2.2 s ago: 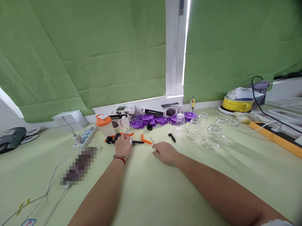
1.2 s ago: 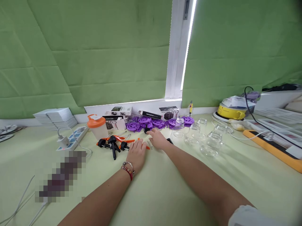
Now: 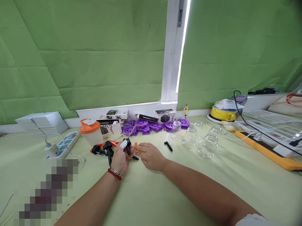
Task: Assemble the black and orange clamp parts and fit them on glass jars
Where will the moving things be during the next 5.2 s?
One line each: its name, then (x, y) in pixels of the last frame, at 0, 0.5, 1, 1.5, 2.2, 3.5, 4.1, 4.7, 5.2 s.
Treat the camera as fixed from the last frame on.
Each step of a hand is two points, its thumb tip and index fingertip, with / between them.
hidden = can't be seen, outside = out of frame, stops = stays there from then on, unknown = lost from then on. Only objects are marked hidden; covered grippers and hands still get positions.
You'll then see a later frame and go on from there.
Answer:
black clamp head with metal rod: (127, 144) (126, 144) (138, 152) (140, 153) (148, 161) (133, 152) stops
orange lever: (137, 149) (140, 147) (165, 139) (162, 145) (157, 157) (139, 146) stops
left hand: (128, 141)/(129, 142) (131, 144)/(128, 140) (146, 158)/(141, 150) (147, 160)/(142, 152) (157, 168)/(151, 156) (130, 144)/(132, 145) stops
right hand: (141, 155)/(135, 155) (147, 148)/(143, 146) (170, 146)/(169, 146) (165, 151)/(164, 152) (162, 160)/(162, 159) (152, 154)/(153, 153) (150, 153)/(152, 152) (150, 152)/(151, 152) (153, 154)/(153, 156)

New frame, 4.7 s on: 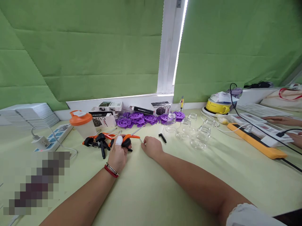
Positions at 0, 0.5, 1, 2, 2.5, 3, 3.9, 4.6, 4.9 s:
black clamp head with metal rod: (126, 143) (126, 143) (128, 143) (144, 157) (145, 158) (144, 155) (142, 155) (133, 143) (130, 143)
orange lever: (131, 136) (131, 136) (133, 138) (151, 153) (152, 154) (153, 156) (138, 154) (138, 137) (134, 135)
small metal pin: (142, 142) (140, 144) (148, 150) (143, 145) (142, 145) (141, 145) hidden hidden hidden
left hand: (122, 136)/(126, 136) (122, 135)/(126, 137) (124, 136)/(128, 137) (141, 144)/(150, 150) (142, 144)/(148, 153) (142, 143)/(146, 152) (149, 164)/(150, 153) (139, 144)/(138, 143) (136, 141)/(135, 142)
right hand: (144, 144)/(145, 144) (147, 146)/(147, 147) (156, 150)/(155, 151) (144, 141)/(145, 141) (143, 143)/(142, 142) (142, 146)/(143, 146) (146, 159)/(138, 156) (158, 131)/(154, 129) (163, 139)/(164, 139)

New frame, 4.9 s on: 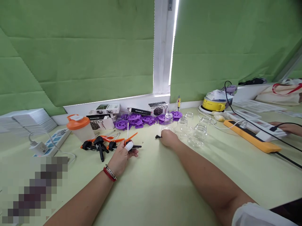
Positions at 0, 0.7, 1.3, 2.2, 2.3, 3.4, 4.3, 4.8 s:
black clamp head with metal rod: (128, 144) (127, 144) (124, 145) (125, 146) (125, 146) (125, 139) (130, 141) (132, 141)
orange lever: (132, 137) (130, 137) (128, 137) (129, 138) (129, 138) (122, 135) (127, 136) (129, 136)
black nozzle tube: (159, 137) (145, 145) (142, 147) (139, 148) (140, 148) (134, 154) (137, 161) (139, 161)
left hand: (134, 143)/(133, 143) (133, 143)/(132, 143) (134, 150)/(129, 142) (134, 151)/(130, 142) (135, 150)/(130, 142) (139, 155)/(126, 134) (145, 171)/(132, 134) (146, 171)/(136, 137)
right hand: (161, 140)/(162, 139) (146, 147)/(146, 147) (143, 150)/(144, 150) (144, 150)/(142, 152) (144, 150)/(143, 152) (134, 158)/(128, 147) (134, 157)/(130, 157) (135, 157)/(131, 157)

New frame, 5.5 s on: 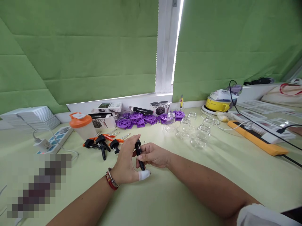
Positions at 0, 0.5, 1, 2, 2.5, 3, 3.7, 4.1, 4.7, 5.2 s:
black clamp head with metal rod: (138, 145) (136, 147) (137, 157) stops
orange lever: (131, 145) (131, 154) (127, 166) stops
black nozzle tube: (141, 163) (136, 154) (132, 151) (136, 153) stops
left hand: (147, 169)/(141, 136) (142, 160)/(138, 133) (135, 143)/(142, 144) (139, 145)/(141, 150) (141, 146)/(140, 152) (141, 148)/(139, 152) (142, 147)/(141, 152) (140, 146)/(137, 152) (140, 145)/(136, 153) (140, 145)/(141, 150)
right hand: (140, 158)/(134, 158) (147, 140)/(147, 138) (145, 143)/(144, 144) (141, 151)/(139, 150) (139, 156)/(139, 153) (138, 157)/(140, 153) (138, 159)/(142, 154) (141, 159)/(142, 153) stops

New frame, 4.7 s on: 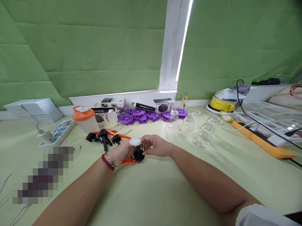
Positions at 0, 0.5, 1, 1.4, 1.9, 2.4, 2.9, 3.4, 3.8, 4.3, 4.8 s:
black clamp head with metal rod: (139, 155) (139, 155) (139, 155) (139, 155) (139, 155) (139, 155) (139, 155) (139, 155) (139, 156) (139, 156) (140, 136)
orange lever: (128, 161) (128, 161) (128, 161) (129, 161) (128, 161) (129, 162) (128, 162) (128, 162) (128, 162) (128, 162) (133, 149)
left hand: (143, 141)/(138, 148) (143, 141)/(143, 146) (143, 140)/(143, 146) (143, 140)/(143, 146) (141, 140)/(144, 145) (142, 141)/(143, 147) (143, 140)/(143, 149) (142, 140)/(141, 148) (141, 140)/(146, 147) (140, 140)/(145, 148) (150, 159)/(141, 130)
right hand: (144, 155)/(143, 148) (142, 155)/(144, 148) (142, 155)/(145, 149) (142, 154)/(143, 149) (142, 152)/(142, 149) (142, 152)/(142, 149) (142, 153)/(142, 149) (143, 153)/(142, 149) (142, 152)/(141, 148) (141, 151)/(139, 147) (137, 143)/(141, 151)

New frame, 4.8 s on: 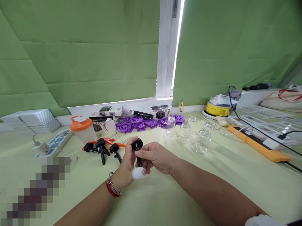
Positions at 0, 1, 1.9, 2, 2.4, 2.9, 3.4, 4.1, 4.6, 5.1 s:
black clamp head with metal rod: (137, 145) (135, 147) (137, 147) (136, 147) (138, 145) (139, 143) (139, 142) (144, 141) (144, 141) (146, 140)
orange lever: (132, 158) (139, 140) (140, 141) (138, 142) (139, 141) (141, 139) (143, 138) (147, 137) (147, 137) (150, 132)
black nozzle tube: (139, 161) (144, 151) (143, 151) (143, 151) (144, 150) (144, 149) (152, 146) (155, 145) (157, 144) (160, 143)
black and orange clamp assembly: (114, 149) (119, 159) (125, 148) (127, 147) (132, 145) (132, 145) (139, 149) (148, 149) stops
black and orange clamp assembly: (101, 146) (101, 146) (116, 149) (119, 148) (124, 146) (124, 145) (115, 143) stops
black and orange clamp assembly: (88, 147) (88, 147) (95, 149) (100, 147) (106, 145) stops
clear glass jar: (201, 142) (201, 142) (201, 142) (201, 142) (201, 142) (201, 142) (201, 142) (199, 140) (193, 146) (187, 147)
left hand: (148, 169)/(139, 139) (127, 142)/(126, 134) (117, 142)/(112, 139) (119, 143)/(113, 136) (127, 145)/(121, 135) (127, 145)/(120, 135) (133, 145)/(138, 137) (142, 146)/(147, 141) (145, 146)/(148, 140) (145, 145)/(151, 136)
right hand: (135, 153)/(139, 161) (147, 153)/(147, 154) (138, 156)/(139, 140) (134, 163)/(136, 141) (143, 154)/(139, 139) (143, 153)/(141, 137) (186, 154)/(191, 138) (195, 148)/(204, 139) (192, 155)/(197, 141) (192, 157)/(191, 141)

